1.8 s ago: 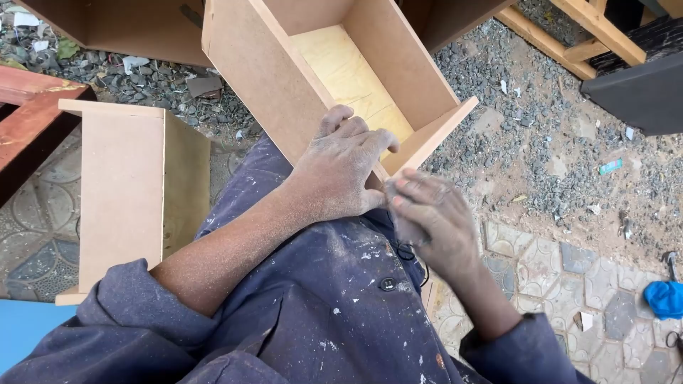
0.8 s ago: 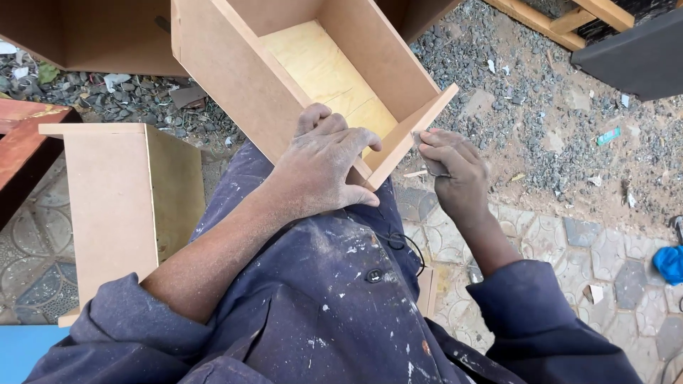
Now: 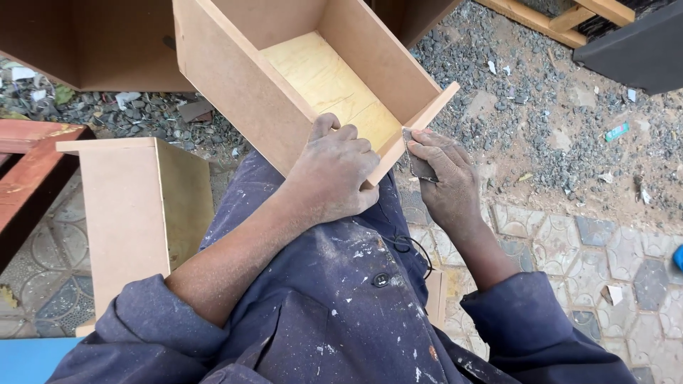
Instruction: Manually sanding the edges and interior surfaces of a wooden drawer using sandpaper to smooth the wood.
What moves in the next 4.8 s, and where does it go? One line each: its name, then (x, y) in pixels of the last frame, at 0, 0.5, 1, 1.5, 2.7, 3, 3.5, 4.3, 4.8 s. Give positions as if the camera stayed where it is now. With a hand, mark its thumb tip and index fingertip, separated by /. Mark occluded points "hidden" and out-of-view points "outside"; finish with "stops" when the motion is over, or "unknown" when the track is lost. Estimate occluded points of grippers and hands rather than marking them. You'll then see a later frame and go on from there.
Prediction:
wooden drawer with pale plywood bottom: (309, 79) (295, 73) (292, 63) (294, 60) (309, 62) (312, 62) (312, 64) (311, 73) (307, 69)
folded gray sandpaper: (419, 160) (402, 155) (404, 157) (405, 171) (383, 193) (402, 174) (378, 201) (452, 140) (371, 206)
left hand: (370, 184)/(364, 172) (349, 166)/(342, 165) (381, 105)/(360, 133) (383, 110)/(364, 142) (383, 108)/(360, 135) (381, 105)/(361, 134) (375, 102)/(359, 125) (358, 58)/(378, 79) (363, 65)/(377, 72)
right hand: (409, 153)/(408, 147) (386, 168)/(401, 125) (406, 154)/(397, 137) (399, 155)/(388, 148) (370, 183)/(366, 174) (395, 164)/(382, 162) (370, 190)/(360, 180) (465, 144)/(441, 134) (376, 201)/(359, 205)

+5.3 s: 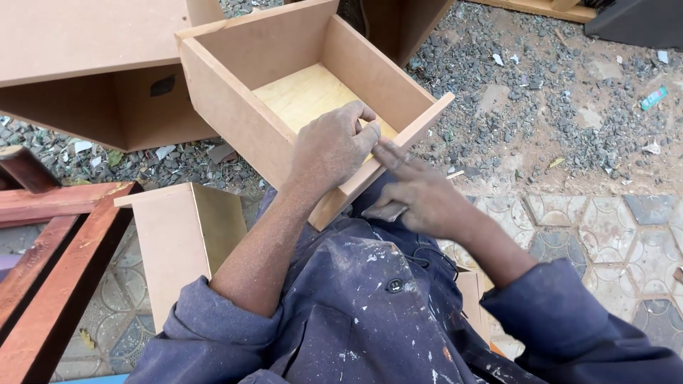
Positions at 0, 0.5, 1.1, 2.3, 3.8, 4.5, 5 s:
wooden drawer with pale plywood bottom: (307, 107) (309, 111) (308, 107) (294, 103) (296, 106) (292, 111) (290, 110)
folded gray sandpaper: (384, 211) (415, 170) (394, 199) (425, 137) (466, 112) (439, 150) (417, 177)
left hand: (375, 125)/(374, 122) (364, 180)/(350, 181) (357, 185)/(338, 187) (357, 136)/(347, 159) (362, 116)/(355, 150) (375, 178)/(369, 159) (363, 180)/(364, 175)
right hand: (399, 203)/(377, 209) (424, 171)/(407, 169) (398, 201)/(381, 200) (426, 129)/(412, 129) (477, 107)/(463, 101) (424, 120)/(436, 117) (391, 145)/(411, 136)

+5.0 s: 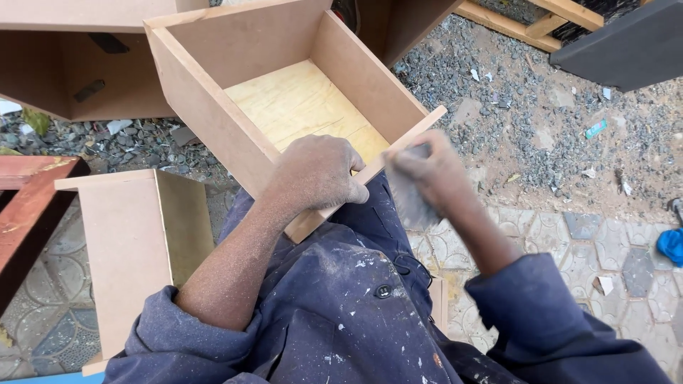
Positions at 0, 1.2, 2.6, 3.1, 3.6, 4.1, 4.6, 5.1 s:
wooden drawer with pale plywood bottom: (288, 109) (289, 109) (303, 106) (315, 106) (319, 109) (316, 118) (314, 143) (284, 148)
folded gray sandpaper: (410, 192) (430, 165) (467, 147) (389, 245) (423, 187) (373, 237) (368, 236) (369, 220)
left hand: (359, 192)/(359, 185) (368, 140)/(353, 166) (371, 125)/(364, 134) (370, 126)/(367, 134) (376, 130)/(369, 134) (339, 147)/(306, 171) (305, 150)/(277, 188) (278, 168)/(248, 194)
right hand: (387, 157)/(406, 149) (419, 134)/(435, 130) (477, 115)/(481, 125) (349, 238)/(328, 187) (411, 162)/(427, 115) (347, 229)/(341, 176) (344, 225)/(350, 158) (343, 201)/(354, 141)

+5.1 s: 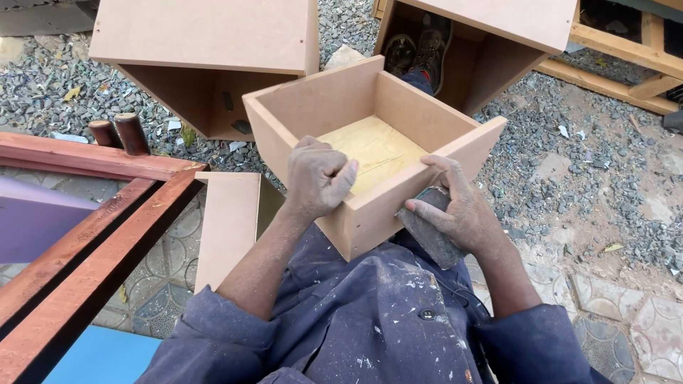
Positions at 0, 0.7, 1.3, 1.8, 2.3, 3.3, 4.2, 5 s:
wooden drawer with pale plywood bottom: (367, 151) (369, 148) (369, 144) (369, 144) (368, 142) (358, 134) (356, 132) (360, 122)
folded gray sandpaper: (431, 226) (440, 231) (440, 236) (446, 230) (459, 236) (477, 166) (505, 155) (483, 172)
left hand: (361, 163)/(334, 183) (375, 167)/(350, 189) (388, 174)/(366, 192) (406, 166)/(377, 173) (443, 173)/(421, 183) (432, 204)/(423, 194) (431, 201)/(419, 192) (432, 198)/(417, 193)
right hand: (410, 205)/(426, 156) (415, 210)/(432, 164) (419, 217)/(441, 174) (423, 210)/(441, 159) (430, 217)/(445, 163) (467, 176)/(481, 140) (495, 156)/(497, 143) (476, 167)/(470, 161)

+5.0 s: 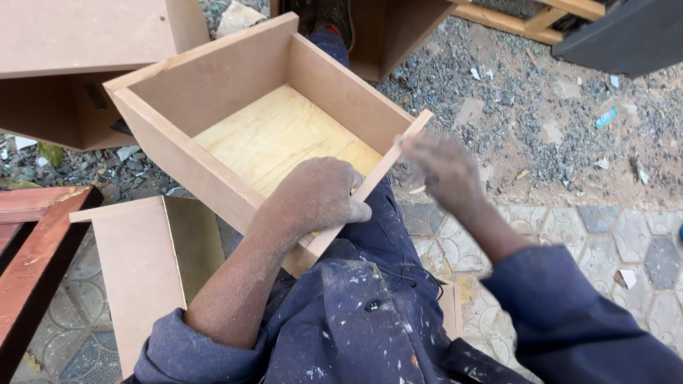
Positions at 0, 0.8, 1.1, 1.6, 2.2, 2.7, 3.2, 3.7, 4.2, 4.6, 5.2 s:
folded gray sandpaper: (414, 160) (427, 144) (409, 176) (392, 201) (393, 205) (432, 146) (445, 125) (451, 125) (442, 122) (414, 150) (391, 193)
left hand: (368, 210)/(351, 203) (367, 211)/(353, 205) (366, 213)/(349, 208) (367, 145)/(357, 177) (372, 145)/(358, 168) (372, 147)/(358, 174) (374, 163)/(360, 176) (359, 178)/(367, 173) (361, 180)/(369, 173) (360, 181)/(370, 178) (359, 147)/(355, 171)
right hand: (406, 156)/(399, 149) (418, 138)/(415, 134) (406, 178)/(391, 170) (382, 202)/(372, 197) (378, 206)/(373, 197) (429, 141)/(417, 134) (436, 126)/(434, 114) (446, 124)/(437, 121) (440, 120)/(431, 119) (410, 150)/(401, 147) (389, 194)/(371, 193)

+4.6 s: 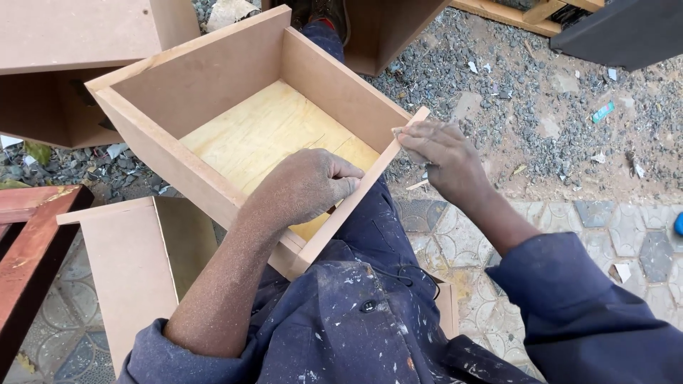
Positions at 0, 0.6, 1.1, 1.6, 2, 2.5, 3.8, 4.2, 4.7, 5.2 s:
wooden drawer with pale plywood bottom: (256, 132) (255, 133) (257, 135) (262, 138) (266, 140) (270, 144) (256, 197) (243, 178) (264, 170) (241, 157)
folded gray sandpaper: (412, 147) (388, 194) (384, 201) (436, 149) (368, 249) (427, 148) (448, 271) (434, 234) (398, 205) (408, 206)
left hand: (356, 181)/(367, 177) (354, 146)/(351, 169) (355, 143)/(347, 164) (353, 145)/(346, 163) (355, 148)/(345, 163) (359, 146)/(349, 162) (345, 240)/(322, 236) (360, 217)/(328, 235) (355, 197)/(339, 218) (369, 235)/(353, 221)
right hand: (408, 147)/(399, 144) (385, 194)/(367, 193) (367, 208)/(360, 197) (442, 146)/(415, 152) (368, 254)/(356, 253) (433, 150)/(417, 149) (432, 275)/(439, 252) (421, 238)/(427, 211) (397, 209)/(389, 183) (403, 211)/(390, 181)

